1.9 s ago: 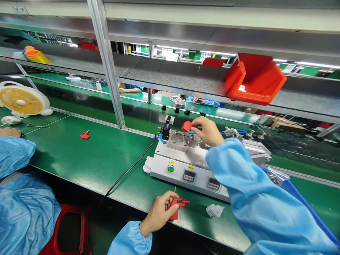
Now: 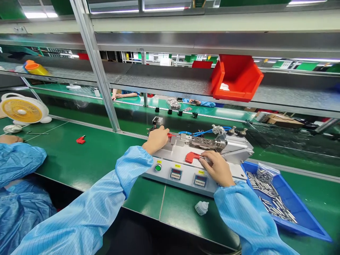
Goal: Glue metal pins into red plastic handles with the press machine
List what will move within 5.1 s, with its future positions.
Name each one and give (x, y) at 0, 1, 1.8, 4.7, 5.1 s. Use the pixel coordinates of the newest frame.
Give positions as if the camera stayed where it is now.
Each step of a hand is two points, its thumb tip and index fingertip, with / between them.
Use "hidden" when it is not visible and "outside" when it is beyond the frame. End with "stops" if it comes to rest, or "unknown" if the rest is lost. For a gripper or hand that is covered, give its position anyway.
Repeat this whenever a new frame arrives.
red plastic handle: (191, 157) (191, 159) (195, 157) hidden (102, 147)
red plastic handle: (169, 135) (162, 138) stops
red plastic handle: hidden hidden hidden outside (181, 230)
left hand: (165, 134)/(166, 135) (155, 168)/(156, 168) (193, 158)/(192, 153) (153, 206)/(151, 209) (183, 236)/(186, 224)
right hand: (200, 156)/(199, 157) (218, 182)/(221, 186) (219, 189)/(220, 179) outside (189, 224)/(181, 227)

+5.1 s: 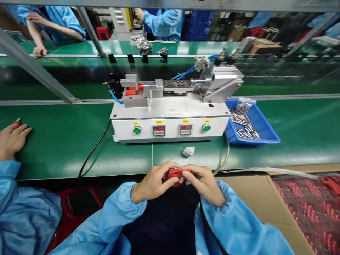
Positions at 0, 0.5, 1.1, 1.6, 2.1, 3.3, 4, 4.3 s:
red plastic handle: (175, 174) (157, 156) (157, 156) (156, 156) (156, 155) (156, 157) (157, 160) (158, 163)
left hand: (178, 178)/(180, 168) (160, 155)/(161, 150) (159, 154)/(162, 151) (158, 154)/(161, 151) (158, 153)/(161, 151) (158, 154)/(161, 151) (160, 157)/(162, 155) (161, 159)/(162, 156)
right hand: (182, 169)/(176, 172) (179, 152)/(178, 147) (185, 144)/(182, 146) (179, 144)/(179, 147) (179, 144)/(178, 147) (178, 146)/(178, 147) (185, 157)/(188, 153) (180, 158)/(181, 151)

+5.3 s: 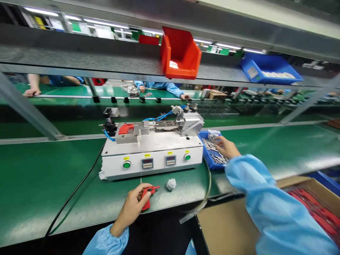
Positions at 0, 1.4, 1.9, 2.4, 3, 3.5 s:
red plastic handle: (125, 129) (124, 124) (138, 120) (158, 139) stops
red plastic handle: (147, 194) (146, 189) (148, 191) (126, 123) (132, 122) (126, 126)
left hand: (151, 191)/(153, 188) (151, 187)/(152, 181) (153, 192)/(151, 186) (122, 119)/(126, 121) (127, 120)/(128, 121) (122, 141)/(123, 143)
right hand: (212, 144)/(211, 143) (132, 121)/(129, 122) (143, 119)/(142, 120) (164, 138)/(160, 132) (164, 139)/(160, 135) (174, 142)/(171, 138)

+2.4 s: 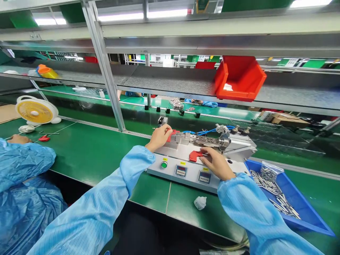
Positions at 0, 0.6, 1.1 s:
left hand: (169, 130)/(171, 132) (171, 131)/(171, 132) (165, 147)/(165, 149)
right hand: (201, 155)/(198, 149) (201, 156)/(198, 151) (212, 163)/(209, 158)

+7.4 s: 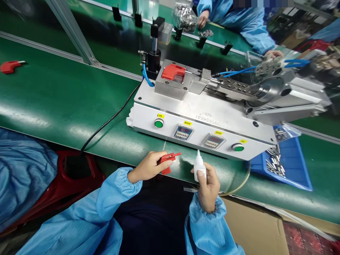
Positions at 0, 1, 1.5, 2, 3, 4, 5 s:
red plastic handle: (172, 72) (172, 72) (172, 72) (177, 67) (212, 87) (37, 105) (37, 105)
red plastic handle: (167, 161) (167, 163) (174, 161) (175, 160) (162, 142) (170, 76) (170, 76)
left hand: (173, 159)/(165, 165) (173, 165)/(171, 160) (177, 164)/(179, 159) (178, 164)/(180, 158) (165, 140)/(165, 130) (163, 131)/(161, 126) unknown
right hand: (198, 167)/(196, 163) (277, 155)/(279, 158) (321, 124)/(310, 116) (199, 66)/(194, 69) (219, 86)/(215, 89) (249, 156)/(246, 151) outside

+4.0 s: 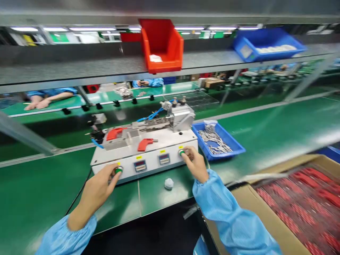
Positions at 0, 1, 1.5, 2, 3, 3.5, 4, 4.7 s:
red plastic handle: hidden hidden outside (179, 221) (134, 194) (133, 194) (133, 194) (133, 197)
small white glue bottle: (169, 183) (169, 183) (169, 183) (169, 183) (163, 193) (164, 194) (164, 194) (165, 186)
right hand: (182, 153)/(182, 151) outside outside (174, 222)/(175, 212) (155, 194)/(158, 193) (154, 194)/(158, 194) (154, 195)/(157, 194) (164, 190)/(164, 183)

